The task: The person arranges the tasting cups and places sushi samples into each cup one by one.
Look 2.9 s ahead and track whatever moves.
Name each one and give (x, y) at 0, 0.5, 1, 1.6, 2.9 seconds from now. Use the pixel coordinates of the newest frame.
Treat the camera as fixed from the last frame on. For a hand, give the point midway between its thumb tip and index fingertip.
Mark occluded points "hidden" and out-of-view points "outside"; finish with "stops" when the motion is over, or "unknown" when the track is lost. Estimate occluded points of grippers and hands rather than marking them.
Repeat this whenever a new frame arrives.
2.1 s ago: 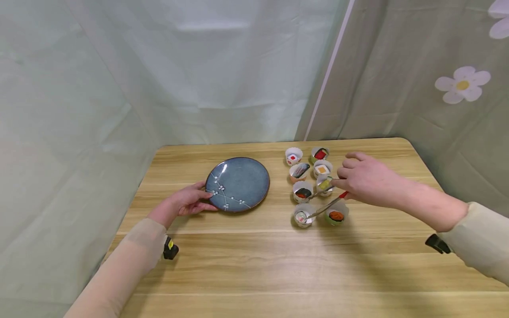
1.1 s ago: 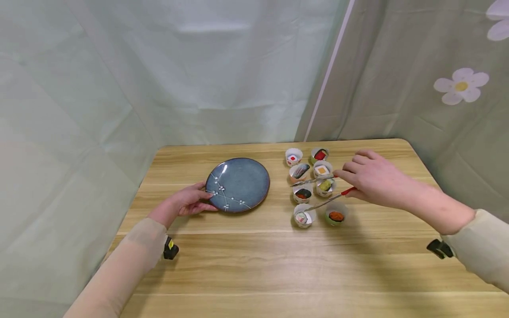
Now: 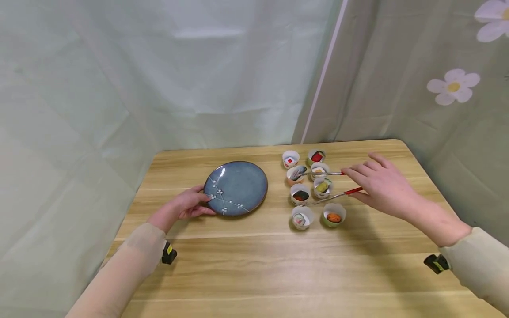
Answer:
metal tongs with red handles: (347, 183) (355, 184) (365, 180) (375, 183) (380, 199)
left hand: (200, 191) (196, 191) (185, 181) (190, 185) (196, 191)
right hand: (339, 184) (348, 184) (359, 182) (369, 189) (372, 206)

